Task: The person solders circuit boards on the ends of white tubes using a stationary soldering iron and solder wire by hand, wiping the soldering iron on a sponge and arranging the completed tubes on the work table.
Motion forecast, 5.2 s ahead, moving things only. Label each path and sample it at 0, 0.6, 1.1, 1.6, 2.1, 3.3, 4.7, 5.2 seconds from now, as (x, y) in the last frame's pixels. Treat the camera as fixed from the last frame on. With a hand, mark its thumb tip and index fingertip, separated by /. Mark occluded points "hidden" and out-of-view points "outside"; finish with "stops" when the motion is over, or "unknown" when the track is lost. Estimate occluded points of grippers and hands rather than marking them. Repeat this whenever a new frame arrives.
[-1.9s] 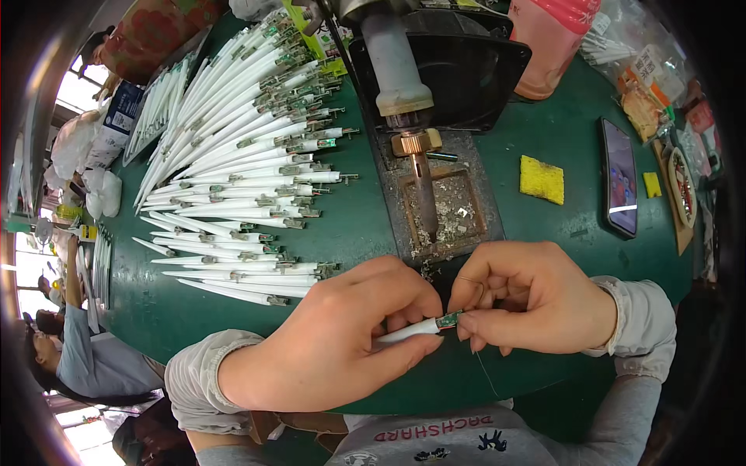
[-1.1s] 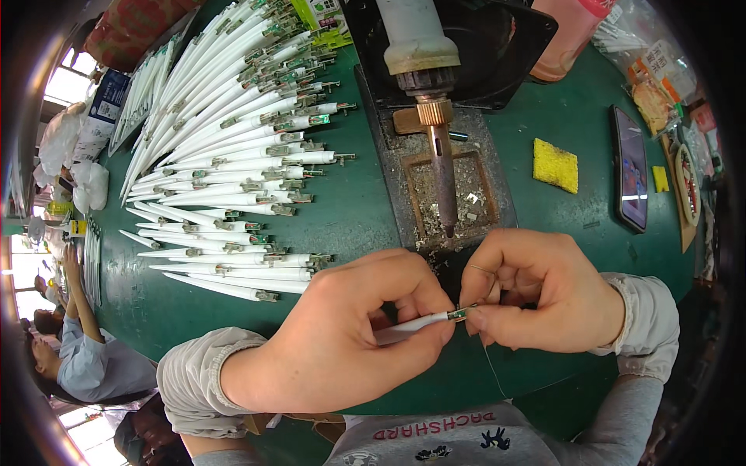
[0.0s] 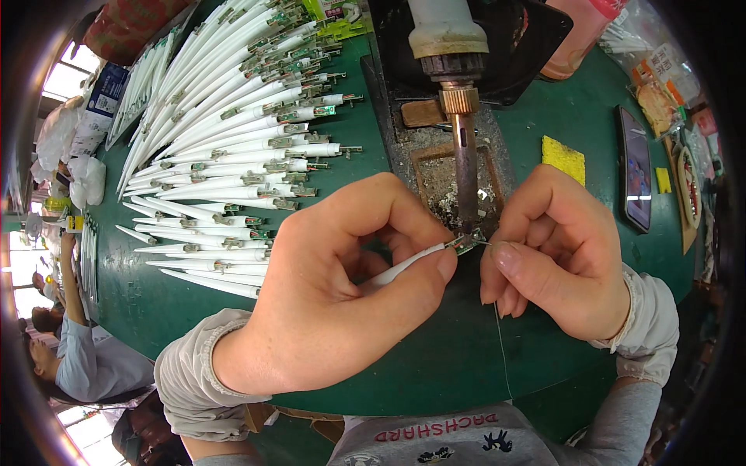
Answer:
white tube with circuit board: (379, 280) (375, 270) (376, 273) (377, 281) (351, 352) (374, 344) stops
white tube with circuit board: (248, 282) (248, 282) (248, 282) (248, 282) (248, 282) (385, 324) (372, 277) (385, 275)
thin solder wire: (499, 324) (497, 325) (495, 326) (511, 325) (517, 332) (509, 348) (495, 325) (492, 328)
left hand: (429, 273)/(427, 256) (436, 257)/(425, 243) (438, 257)/(428, 242) (421, 272)/(412, 259) (401, 338)/(415, 321) (437, 327)/(442, 307) (422, 270)/(419, 252) (441, 262)/(433, 246)
right hand: (506, 250)/(518, 235) (499, 250)/(509, 236) (501, 245)/(515, 231) (511, 240)/(519, 238) (508, 253)/(516, 255) (493, 316)/(489, 284) (500, 250)/(514, 233) (500, 244)/(511, 230)

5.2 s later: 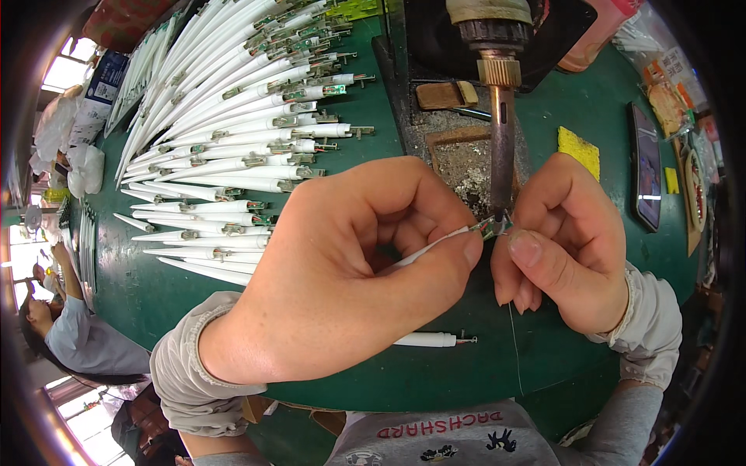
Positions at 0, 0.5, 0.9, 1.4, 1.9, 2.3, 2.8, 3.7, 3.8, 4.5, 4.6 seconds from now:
white tube with circuit board: (401, 339) (401, 339) (401, 339) (401, 339) (401, 339) (401, 339) (401, 339) (401, 339) (401, 339) (353, 336) (349, 336)
white tube with circuit board: (399, 264) (385, 273) (386, 252) (380, 252) (376, 276) (379, 272) (382, 265) (380, 277) (380, 280) (355, 319) (352, 319)
yellow sponge: (578, 150) (578, 150) (578, 150) (578, 150) (578, 150) (578, 150) (578, 150) (578, 150) (578, 150) (579, 174) (531, 277)
thin solder wire: (513, 324) (540, 316) (541, 314) (549, 310) (566, 310) (578, 310) (515, 327) (540, 339) (546, 341) (605, 314) (605, 314)
left hand: (461, 252)/(452, 234) (443, 263)/(435, 242) (466, 246)/(455, 219) (454, 240)/(441, 226) (451, 278)/(447, 261) (459, 261)/(451, 250) (460, 237)/(452, 236) (450, 262)/(446, 253) (452, 268)/(448, 257) (435, 350)/(450, 326) (419, 358)/(443, 337)
right hand: (525, 234)/(533, 220) (552, 210)/(552, 207) (561, 202)/(560, 204) (564, 195)/(563, 200) unknown

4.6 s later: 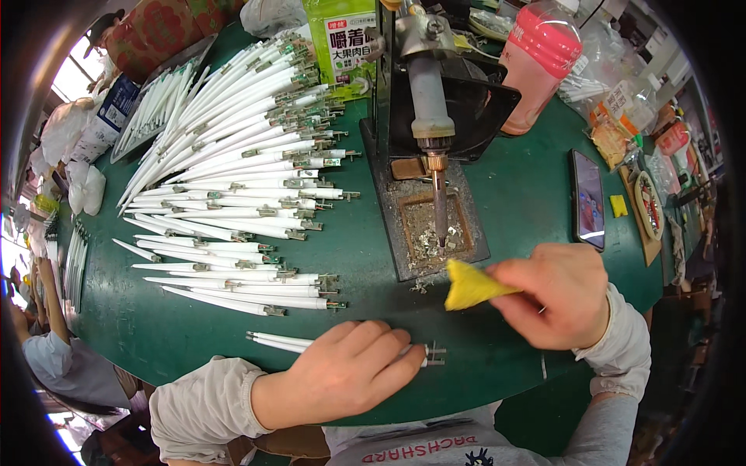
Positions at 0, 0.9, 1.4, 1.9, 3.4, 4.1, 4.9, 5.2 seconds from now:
white tube with circuit board: (340, 354) (340, 386) (372, 395) stops
white tube with circuit board: (340, 346) (342, 379) (375, 386) stops
white tube with circuit board: (259, 298) (259, 298) (254, 297) (291, 308) (380, 319) (380, 311) (379, 286) (381, 283)
yellow sponge: (476, 285) (454, 251) (498, 203) stops
thin solder wire: (543, 363) (543, 363) hidden hidden (484, 348) (490, 360) (491, 325) (488, 322)
left hand: (399, 372)/(418, 349) (417, 414)/(435, 400) (311, 330)/(321, 306) (356, 338)/(368, 318) (419, 318)/(414, 308) (417, 308)/(417, 295) (413, 281)/(408, 264) (413, 280)/(411, 260)
right hand: (505, 290)/(507, 269) (479, 275)/(488, 266) (684, 243)/(665, 226) unknown

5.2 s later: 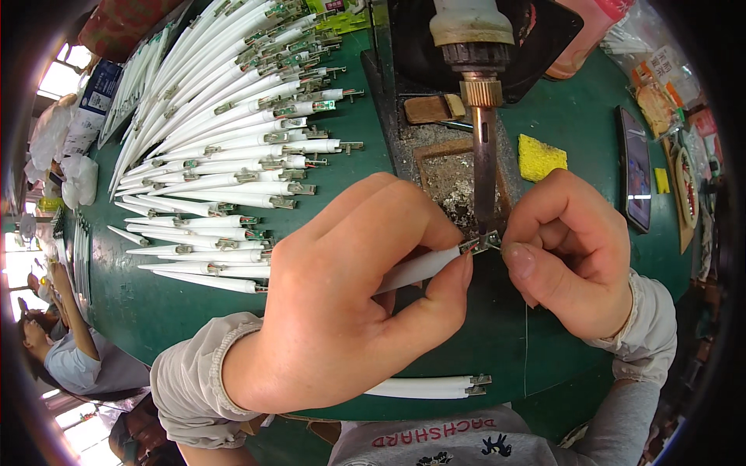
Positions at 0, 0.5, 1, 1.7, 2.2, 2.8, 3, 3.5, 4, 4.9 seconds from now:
white tube with circuit board: (387, 280) (377, 283) (375, 286) (354, 334) (360, 369) stops
white tube with circuit board: hidden hidden hidden (251, 273) (251, 273) (308, 286) (367, 319) (385, 328) (379, 298) (372, 291)
thin solder wire: (526, 326) (522, 324) (518, 326) (525, 320) (521, 331) (520, 364) (514, 366) (508, 361) (519, 339) (519, 324)
left hand: (434, 269)/(431, 243) (429, 269)/(422, 245) (433, 272)/(427, 247) (441, 333)/(447, 319) (257, 217)/(262, 199) (349, 301)/(384, 275) (414, 330)/(445, 301) (439, 334)/(446, 309) (427, 293)/(427, 275) (432, 279)/(430, 259)
right hand: (515, 264)/(521, 242) (508, 264)/(517, 242) (507, 260)/(516, 235) (514, 245)/(526, 237) (496, 258)/(510, 252) (495, 318)/(509, 287) (494, 322)/(500, 292) (486, 318)/(490, 290) (504, 284)/(515, 261) (510, 263)/(526, 244)

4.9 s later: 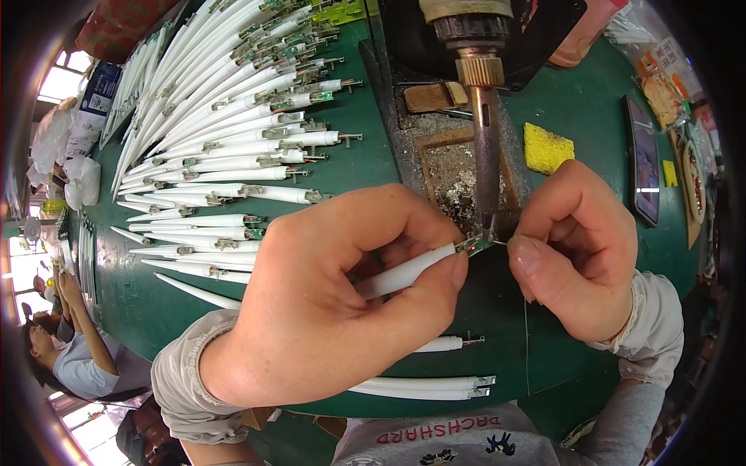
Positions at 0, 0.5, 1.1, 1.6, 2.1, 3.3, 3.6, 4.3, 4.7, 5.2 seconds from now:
white tube with circuit board: (373, 287) (373, 281) (374, 281) (369, 345) stops
white tube with circuit board: (245, 191) (245, 191) (245, 191) (245, 191) (281, 238) (376, 299) (376, 292) (379, 282) (375, 286) (377, 303)
thin solder wire: (526, 322) (518, 322) (532, 318) (528, 324) (518, 362) (499, 347) (524, 333) (520, 325) (533, 350) (533, 352)
left hand: (436, 274)/(433, 254) (443, 268)/(434, 244) (432, 280)/(426, 260) (358, 289)/(362, 269) (363, 299)/(383, 279) (442, 311)/(443, 297) (451, 281)/(440, 269) (454, 267)/(435, 257) (443, 270)/(431, 261) (436, 300)/(438, 279)
right hand: (517, 258)/(534, 238) (511, 251)/(527, 231) (536, 216)/(535, 216) (511, 240)/(520, 236) (491, 299)/(506, 274) (498, 294)/(495, 263) (515, 276)/(527, 251) (506, 272)/(528, 250) (503, 279)/(518, 254) (494, 273)/(505, 262)

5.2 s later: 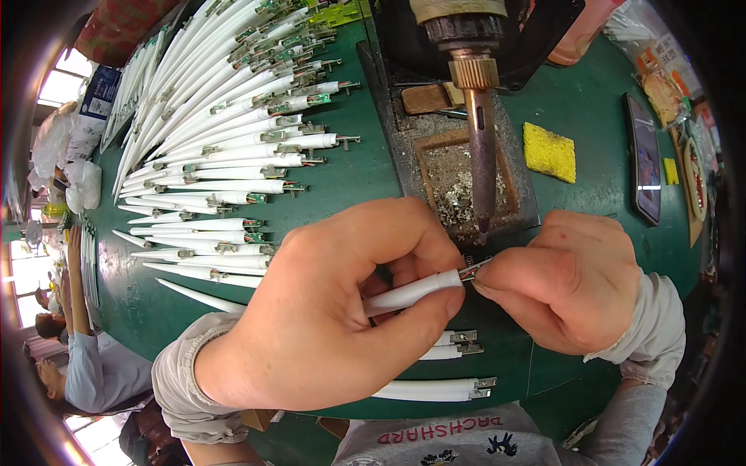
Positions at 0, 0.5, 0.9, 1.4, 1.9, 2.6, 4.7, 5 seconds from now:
white tube with circuit board: (375, 305) (376, 304) (375, 281) (373, 280) (367, 298) (401, 326) stops
white tube with circuit board: (231, 185) (231, 185) (231, 185) (231, 185) (231, 185) (231, 185) (368, 284) (364, 285)
thin solder wire: (532, 354) (531, 351) (520, 325) (517, 321) (527, 317) (521, 325) (515, 328) (515, 327)
left hand: (434, 302)/(436, 281) (431, 304)/(432, 280) (433, 272)/(427, 251) (433, 269)/(424, 248) (428, 288)/(423, 266) (357, 308)/(369, 284) (439, 273)/(432, 256) (431, 276)/(424, 260)
right hand: (493, 275)/(502, 265) (496, 306)/(500, 283) (509, 273)/(525, 254) (507, 263)/(527, 234) (513, 233)/(525, 215) (504, 249)/(517, 238) (509, 269)/(528, 243) (512, 268)/(530, 242)

